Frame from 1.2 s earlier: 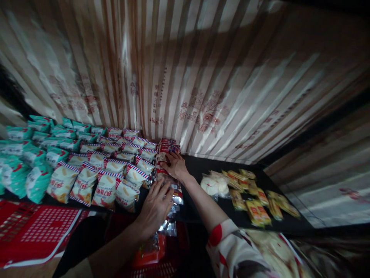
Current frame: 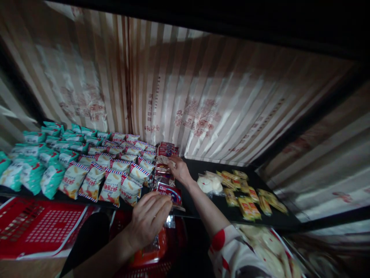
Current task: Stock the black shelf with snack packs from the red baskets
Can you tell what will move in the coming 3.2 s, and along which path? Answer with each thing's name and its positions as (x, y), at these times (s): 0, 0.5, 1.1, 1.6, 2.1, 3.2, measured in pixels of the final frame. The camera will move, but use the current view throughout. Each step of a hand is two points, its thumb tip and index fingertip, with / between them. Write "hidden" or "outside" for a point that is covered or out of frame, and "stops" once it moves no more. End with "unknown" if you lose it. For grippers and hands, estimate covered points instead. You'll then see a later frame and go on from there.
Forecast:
dark red foil snack pack: (168, 192) (180, 227) (185, 204) (169, 163) (167, 160) (168, 160)
left hand: (165, 209)/(172, 205) (170, 211)/(180, 206) (182, 246)/(192, 235) (169, 187)/(174, 182) stops
right hand: (169, 162)/(167, 160) (199, 196)/(200, 216) (190, 194)/(186, 191) (175, 156)/(174, 153) unknown

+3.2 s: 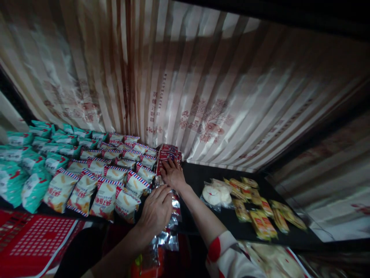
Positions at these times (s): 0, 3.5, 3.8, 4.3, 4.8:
dark red foil snack pack: (169, 166) (166, 174) stops
orange spicy strip pack: hidden (138, 275) outside outside outside
right hand: (161, 169)/(163, 161) outside/(150, 277) outside/(161, 277) outside outside

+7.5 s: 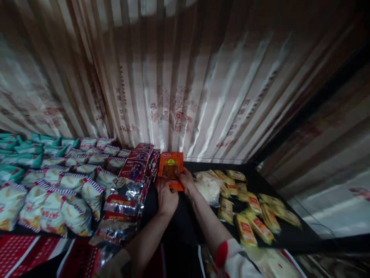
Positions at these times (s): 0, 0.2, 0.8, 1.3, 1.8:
right hand: (175, 171)/(176, 168) (175, 170)/(176, 167) (175, 173)/(175, 162) (171, 168)/(172, 160) (165, 166)/(168, 159)

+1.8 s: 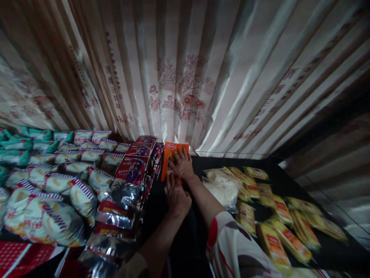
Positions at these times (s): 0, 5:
orange spicy strip pack: (175, 162) (176, 152)
left hand: (181, 193)/(178, 176) outside
right hand: (170, 162)/(173, 154) outside

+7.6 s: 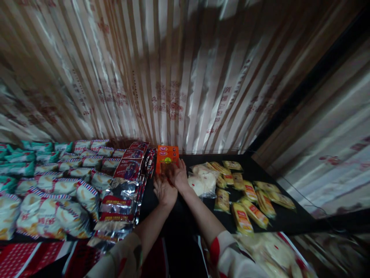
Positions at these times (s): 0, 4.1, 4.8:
right hand: (171, 170)/(171, 163) outside outside

